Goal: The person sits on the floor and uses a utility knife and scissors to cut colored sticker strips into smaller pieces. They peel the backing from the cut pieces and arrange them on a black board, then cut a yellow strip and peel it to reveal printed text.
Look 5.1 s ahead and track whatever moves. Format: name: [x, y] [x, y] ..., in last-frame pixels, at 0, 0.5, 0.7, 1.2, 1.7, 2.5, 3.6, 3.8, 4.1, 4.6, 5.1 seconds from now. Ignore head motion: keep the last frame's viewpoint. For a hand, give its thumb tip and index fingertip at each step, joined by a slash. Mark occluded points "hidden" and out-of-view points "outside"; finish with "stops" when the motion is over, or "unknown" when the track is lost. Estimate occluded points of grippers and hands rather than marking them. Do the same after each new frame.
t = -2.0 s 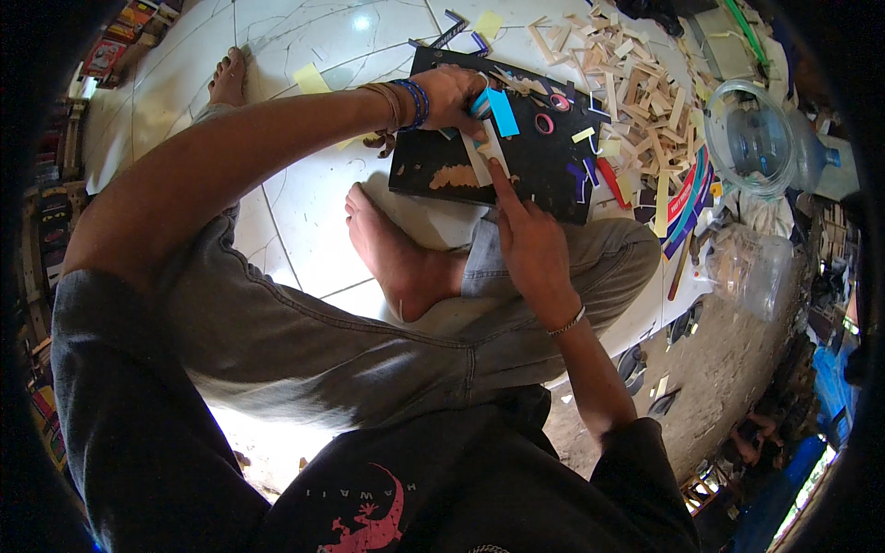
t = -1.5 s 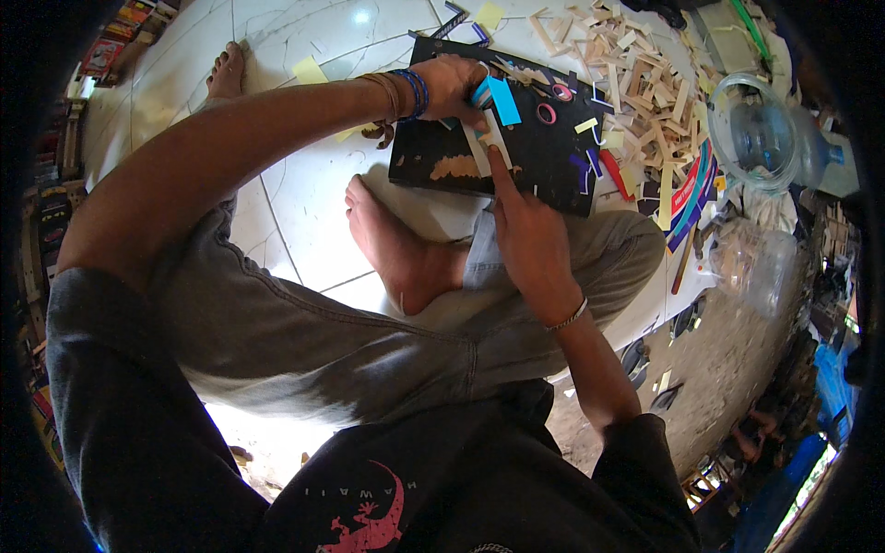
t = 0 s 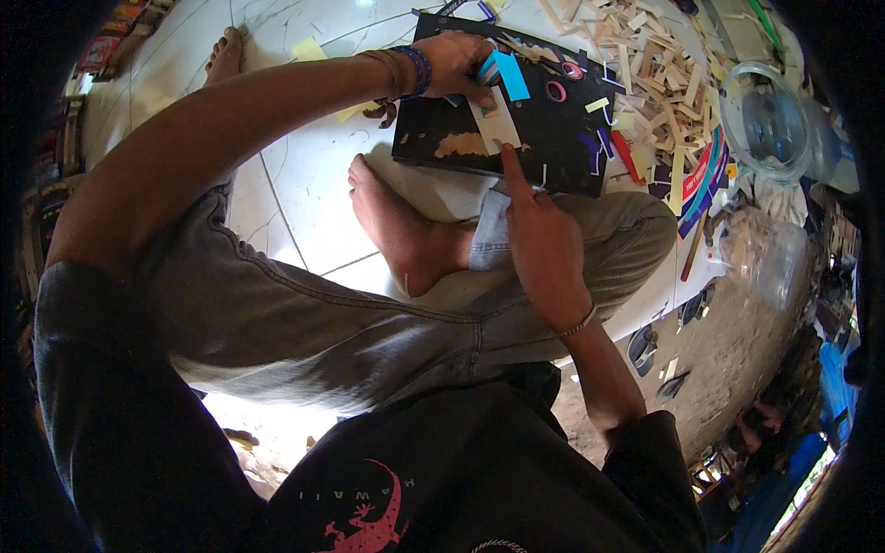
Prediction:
blue sticker-covered U-shaped frame: [503, 73] [505, 73] [504, 73] [492, 84] [435, 32] [436, 14] outside outside outside outside outside
red utility knife: [502, 149] [509, 159] [509, 159] [562, 169] [522, 117] [537, 130] [560, 143] stops
small blue sticker offcut with white backing: hidden hidden hidden hidden hidden [447, 48] [448, 13] [467, 45] [465, 43] stops
left hand: [488, 100]/[495, 69] [486, 101]/[498, 71] [492, 102]/[491, 72] [497, 85]/[496, 63] [475, 40]/[491, 17] [439, 25]/[460, 0] outside outside outside outside outside
right hand: [515, 211]/[514, 148] [518, 221]/[517, 157] [521, 226]/[519, 161] [554, 178]/[594, 138] [545, 105]/[542, 102] [547, 105]/[549, 105] [479, 49]/[468, 48] [483, 64]/[476, 64] [494, 48]/[500, 45] [502, 36]/[506, 12] [496, 15]/outside

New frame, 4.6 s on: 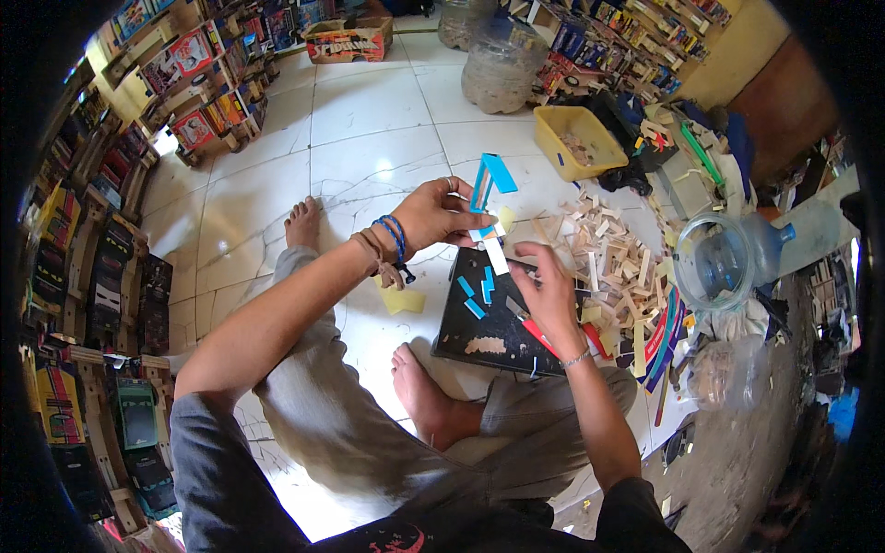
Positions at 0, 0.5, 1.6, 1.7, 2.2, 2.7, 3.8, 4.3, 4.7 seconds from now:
blue sticker-covered U-shaped frame: [488, 182] [501, 204] [529, 200] [529, 203] [526, 218] [536, 239] [476, 258] [493, 269] [493, 266]
left hand: [487, 221]/[478, 205] [497, 241]/[497, 217] [501, 242]/[511, 216] [503, 248]/[512, 217] [504, 258]/[515, 221] [498, 262]/[518, 228] [502, 239]/[522, 212] [508, 239]/[523, 211] [510, 242]/[522, 210]
right hand: [512, 271]/[515, 253] [513, 268]/[513, 256] [523, 232]/[528, 224] [522, 232]/[528, 224] [515, 239]/[526, 229] [513, 245]/[517, 237] [538, 263]/[552, 253] [552, 270]/[576, 253] [549, 259]/[568, 232]

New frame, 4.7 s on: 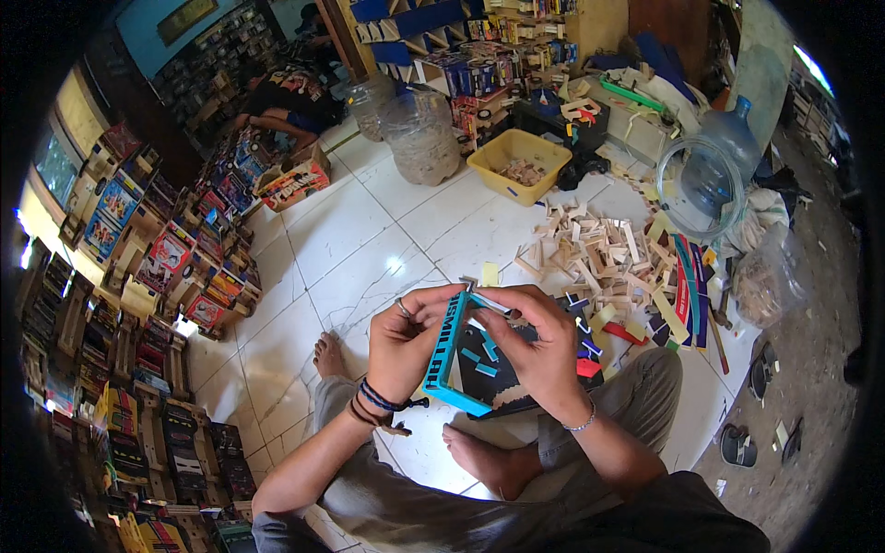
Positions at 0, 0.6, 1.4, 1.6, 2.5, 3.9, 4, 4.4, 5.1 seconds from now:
blue sticker-covered U-shaped frame: [445, 346] [451, 330] [465, 280] [414, 293] [418, 341] [493, 289] [516, 247] [514, 261] [498, 300]
left hand: [453, 319]/[454, 286] [451, 309]/[450, 282] [437, 293]/[438, 270] [441, 292]/[443, 270] [456, 310]/[455, 282] [454, 303]/[456, 269] [445, 298]/[452, 262] [448, 310]/[460, 280] [455, 309]/[459, 288]
right hand: [487, 317]/[489, 288] [474, 326]/[477, 294] [455, 349]/[459, 282] [473, 321]/[464, 286] [476, 321]/[488, 314] [482, 303]/[477, 299] [497, 290]/[483, 290] [491, 317]/[472, 315] [484, 314]/[477, 311]

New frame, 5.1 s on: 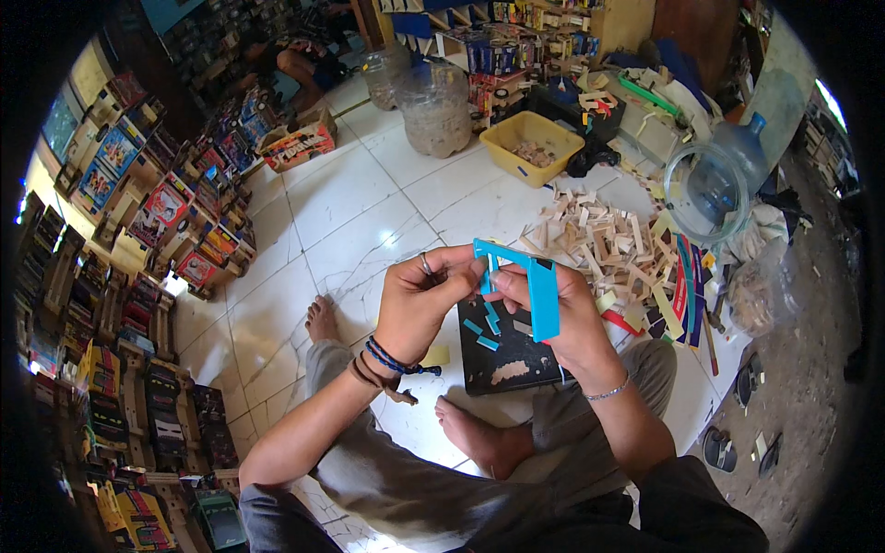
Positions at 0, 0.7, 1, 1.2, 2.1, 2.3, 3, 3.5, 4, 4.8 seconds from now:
blue sticker-covered U-shaped frame: [519, 267] [535, 268] [524, 279] [513, 308] [505, 365] [497, 374] [499, 372] [503, 376] [500, 366] [501, 397]
left hand: [474, 272]/[478, 252] [483, 275]/[488, 259] [482, 277]/[488, 259] [482, 285]/[486, 267] [507, 322]/[515, 294] [504, 330]/[513, 307] [499, 343]/[512, 316] [496, 343]/[513, 317] [491, 336]/[507, 309] [484, 350]/[496, 342]
right hand: [504, 280]/[495, 277] [495, 289]/[492, 283] [499, 291]/[498, 281] [503, 294]/[502, 284] [533, 315]/[536, 302] [532, 326]/[537, 302] [516, 335]/[509, 339] [506, 344]/[511, 344] [506, 354]/[506, 342] [518, 355]/[500, 356]

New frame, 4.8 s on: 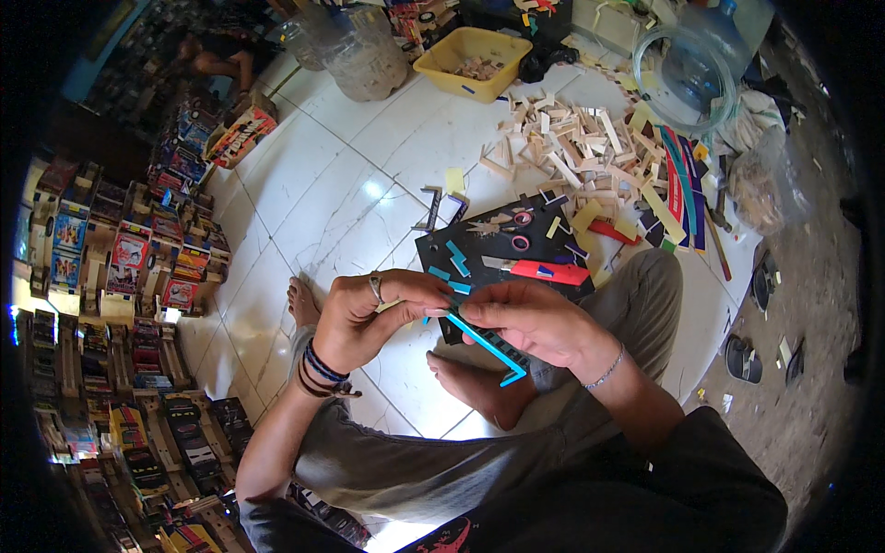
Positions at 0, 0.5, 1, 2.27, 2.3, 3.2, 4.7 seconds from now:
blue sticker-covered U-shaped frame: [484, 346] [460, 291] [462, 287] [431, 308] [431, 301] [407, 207] [407, 207]
left hand: [430, 313]/[441, 301] [403, 283]/[402, 270] [412, 282]/[412, 273] [397, 291]/[396, 290] [394, 287]/[393, 285] [397, 236]/[386, 219] [368, 237]/[372, 218]
right hand: [475, 308]/[457, 311] [491, 307]/[495, 284] [484, 293]/[493, 282] [443, 316]/[452, 300] [444, 313]/[449, 291] [581, 183]/[580, 174] [578, 200]/[584, 194]

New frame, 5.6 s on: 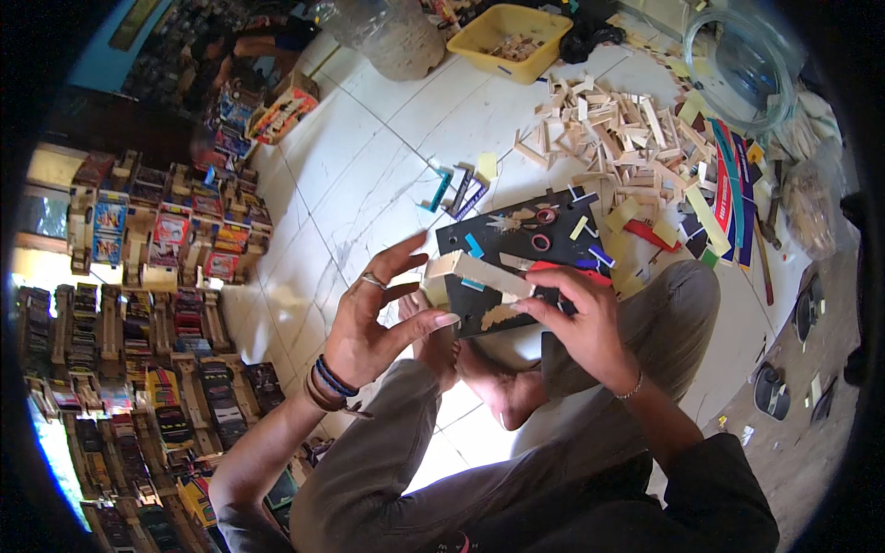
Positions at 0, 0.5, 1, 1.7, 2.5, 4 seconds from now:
red utility knife: [560, 272] [560, 272] [550, 273] [556, 311] [557, 327] [543, 318]
plain wooden U-shaped frame: [484, 274] [468, 307] [485, 334] [480, 338] [503, 277] [485, 281]
left hand: [438, 314]/[424, 253] [477, 328]/[481, 312] [477, 333]/[481, 313] [467, 326]/[505, 323] [492, 329]/[513, 297] [501, 317]/[514, 303]
right hand: [523, 306]/[532, 279] [487, 356]/[495, 334] [551, 288]/[565, 266] [531, 337]/[527, 325] [542, 300]/[538, 309] [565, 360]/[550, 313]

